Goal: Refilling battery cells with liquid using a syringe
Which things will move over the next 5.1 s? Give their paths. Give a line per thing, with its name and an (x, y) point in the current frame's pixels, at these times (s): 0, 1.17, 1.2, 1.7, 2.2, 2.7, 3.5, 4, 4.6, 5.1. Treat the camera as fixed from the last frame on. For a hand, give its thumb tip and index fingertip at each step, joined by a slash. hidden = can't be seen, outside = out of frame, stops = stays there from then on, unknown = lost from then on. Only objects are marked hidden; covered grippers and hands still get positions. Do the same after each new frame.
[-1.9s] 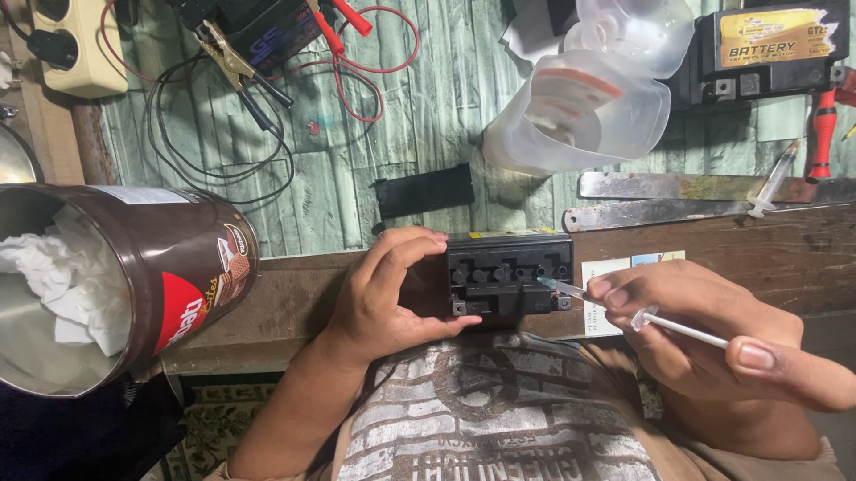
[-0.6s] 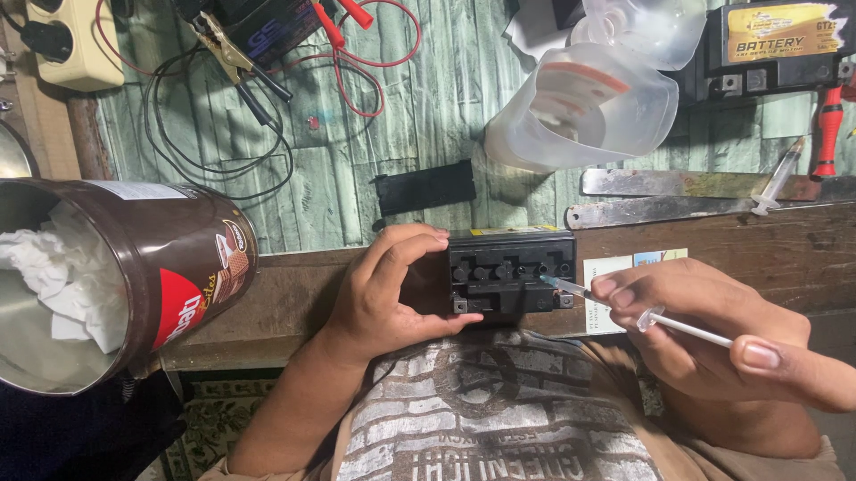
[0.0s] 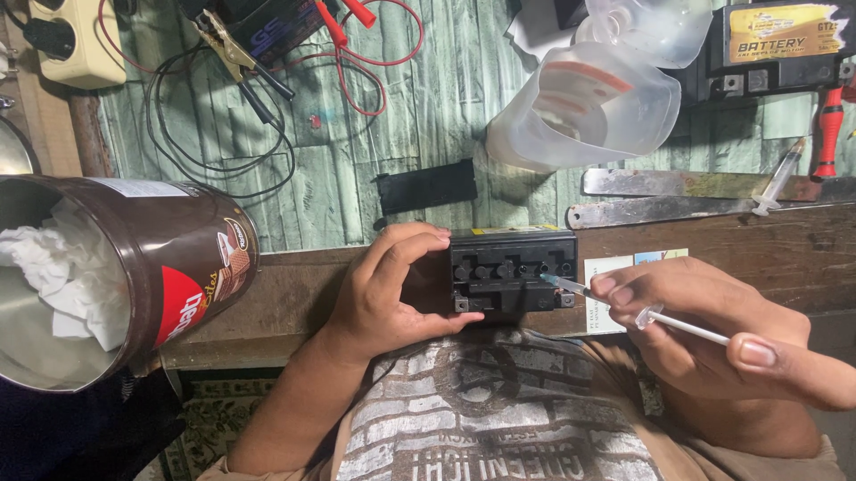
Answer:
thin syringe with white plunger and teal needle hub: (642, 314) (740, 238) (740, 235) (771, 220) (773, 225) (774, 223) (767, 242) (750, 256) (735, 261) (730, 277)
left hand: (483, 316)/(442, 242) (377, 291)/(376, 281) (380, 291)/(377, 281) (485, 294)/(497, 289) (527, 280)/(536, 282) (537, 275)/(538, 279) (543, 357)/(528, 277) (516, 377)/(532, 274) (486, 376)/(479, 278) (522, 387)/(529, 274)
right hand: (643, 314)/(631, 310) (737, 238)/(768, 236) (737, 235)/(789, 231) (744, 218)/(844, 211) (743, 217)/outside (735, 220)/outside (740, 234)/outside (741, 260)/outside (718, 257)/outside (709, 274)/outside

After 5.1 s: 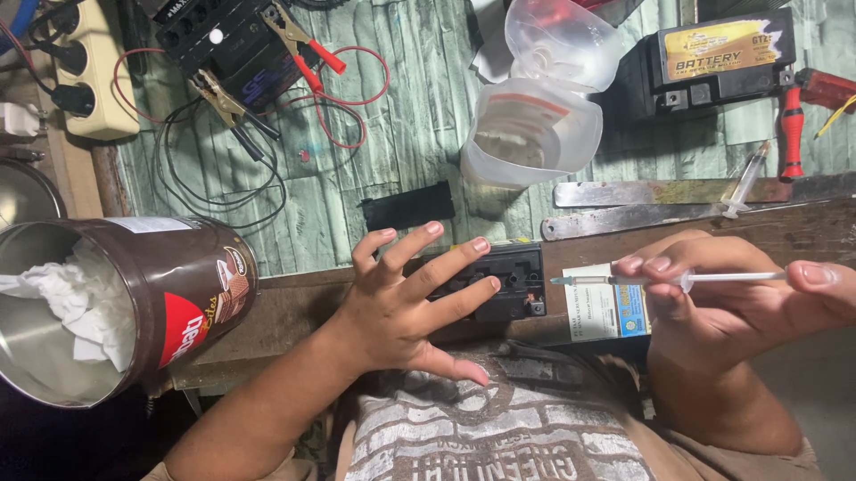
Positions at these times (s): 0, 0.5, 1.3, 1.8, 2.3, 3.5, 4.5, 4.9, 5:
thin syringe with white plunger and teal needle hub: (675, 279) (637, 298) (610, 299) (605, 297) (607, 299) (557, 51) (540, 74) stops
left hand: (488, 392)/(493, 284) (492, 357)/(470, 253) (492, 336)/(471, 241) (491, 336)/(471, 240) (474, 360)/(460, 235) (569, 85)/outside (545, 94)/(543, 26) (534, 95)/(529, 58) (532, 97)/(527, 61)
right hand: (662, 277)/(796, 278) (637, 300)/(700, 304) (612, 302)/(693, 310) (611, 301)/(665, 310) (611, 303)/(661, 303) (540, 65)/(583, 21) (550, 72)/(541, 66) (552, 63)/(545, 64) (555, 63)/(547, 63)

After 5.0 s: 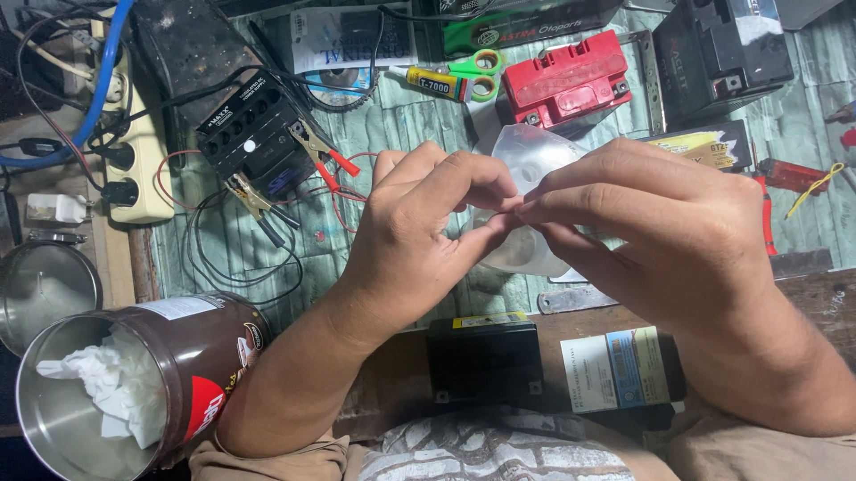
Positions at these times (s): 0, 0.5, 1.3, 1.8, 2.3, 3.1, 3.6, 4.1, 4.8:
left hand: (514, 215)/(506, 198) (521, 216)/(502, 202) (525, 216)/(503, 208) (530, 219)/(500, 211) (531, 217)/(499, 212) (531, 221)/(498, 215) (531, 221)/(499, 210) (533, 225)/(502, 208) (529, 218)/(502, 209)
right hand: (527, 210)/(520, 210) (529, 208)/(525, 209) (530, 209)/(527, 209) (530, 211)/(542, 207) (534, 211)/(547, 204) (537, 212)/(558, 190) (537, 215)/(572, 187) (535, 217)/(578, 183) (541, 216)/(585, 187)

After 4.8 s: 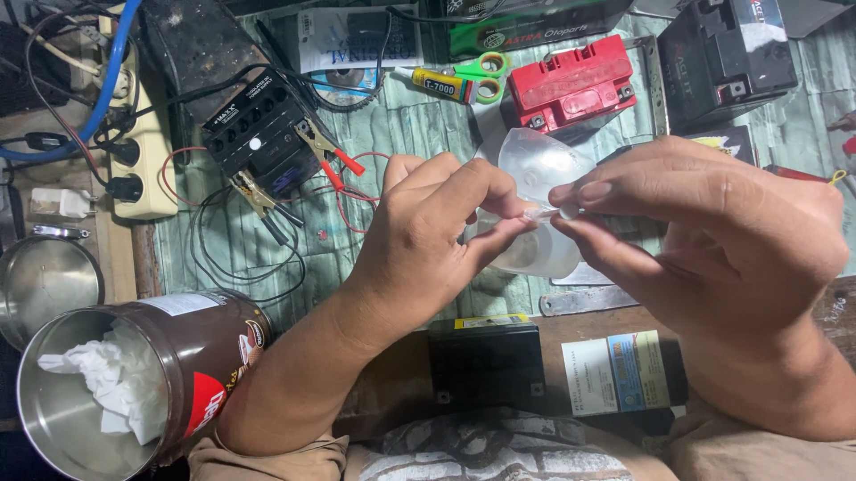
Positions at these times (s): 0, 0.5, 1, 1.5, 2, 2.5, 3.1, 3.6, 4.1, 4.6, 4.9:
thin syringe with white plunger and teal needle hub: (534, 214) (535, 214) (535, 214) (535, 215) (535, 217) (535, 217) (535, 219) (535, 220) (538, 216) (535, 193) (539, 182)
left hand: (534, 220)/(507, 210) (533, 221)/(507, 212) (534, 222)/(506, 213) (534, 223)/(506, 213) (537, 226)/(509, 212) (531, 225)/(508, 214) (530, 223)/(505, 214) (530, 223)/(507, 217) (539, 229)/(513, 210) (524, 206)/(520, 185) (518, 195)/(528, 178)
right hand: (548, 217)/(592, 189) (552, 216)/(597, 185) (553, 215)/(600, 185) (556, 211)/(609, 180) (559, 210)/(620, 186) (566, 214)/(628, 189) (567, 217)/(637, 193) (574, 212)/(657, 200) (567, 216)/(632, 165) (542, 204)/(559, 153) (540, 189)/(572, 128)

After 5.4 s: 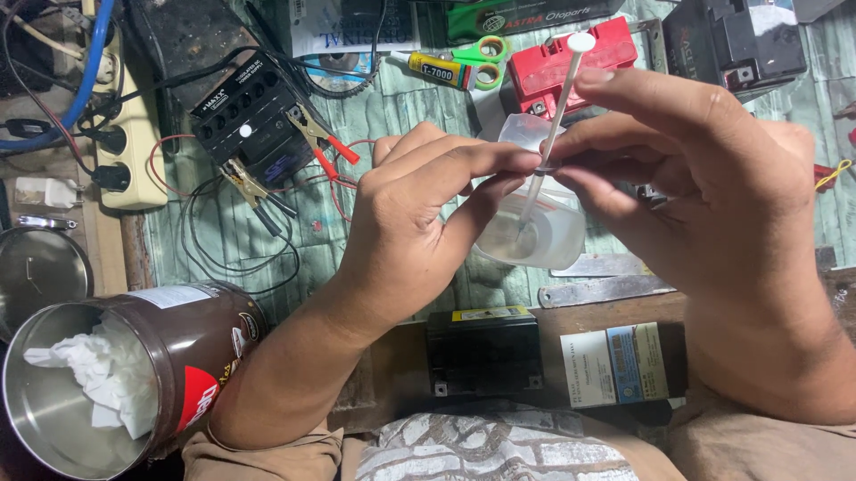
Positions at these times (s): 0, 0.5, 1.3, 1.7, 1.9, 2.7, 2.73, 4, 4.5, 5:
thin syringe with white plunger and teal needle hub: (542, 171) (542, 172) (663, 153) (773, 329) (739, 361) (646, 377) (646, 376) (602, 388) (576, 379) (574, 381)
left hand: (516, 177)/(531, 164) (516, 184)/(533, 167) (435, 310)/(440, 247) (485, 428)/(476, 346) (491, 403)/(483, 360) (492, 383)/(470, 361) (493, 384)/(468, 362) (486, 381)/(487, 354) (477, 375)/(488, 355) (480, 374)/(487, 355)
right hand: (549, 170)/(592, 82) (555, 194)/(649, 54) (633, 157)/(666, 134) (850, 349)/(799, 305) (720, 375)/(736, 342) (627, 370)/(757, 407) (626, 369)/(756, 404) (723, 417)/(587, 385) (654, 398)/(574, 372) (656, 433)/(570, 377)

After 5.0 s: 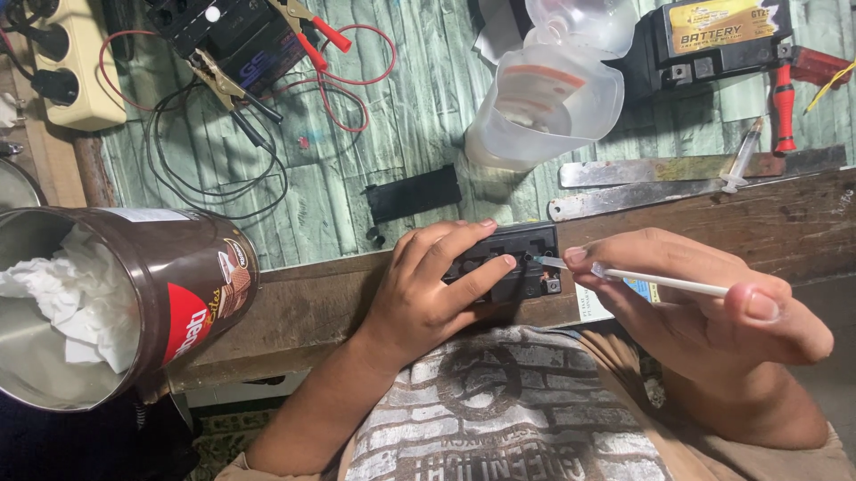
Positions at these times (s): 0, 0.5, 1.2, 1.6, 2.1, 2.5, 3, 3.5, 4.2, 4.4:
left hand: (494, 288)/(507, 261) (492, 289)/(507, 261) (498, 294)/(507, 260) (492, 290)/(509, 261) (478, 299)/(505, 263) (492, 300)/(480, 242) (499, 300)/(469, 228) (498, 296)/(470, 230) (493, 308)/(469, 228) (490, 306)/(469, 229)
right hand: (705, 304)/(597, 273) (593, 286)/(718, 295) (594, 287)/(729, 307) (595, 282)/(731, 298) (594, 282)/(727, 298) (593, 283)/(731, 300) (597, 285)/(720, 296) (594, 283)/(716, 296) (586, 281)/(696, 289) (587, 283)/(697, 294)

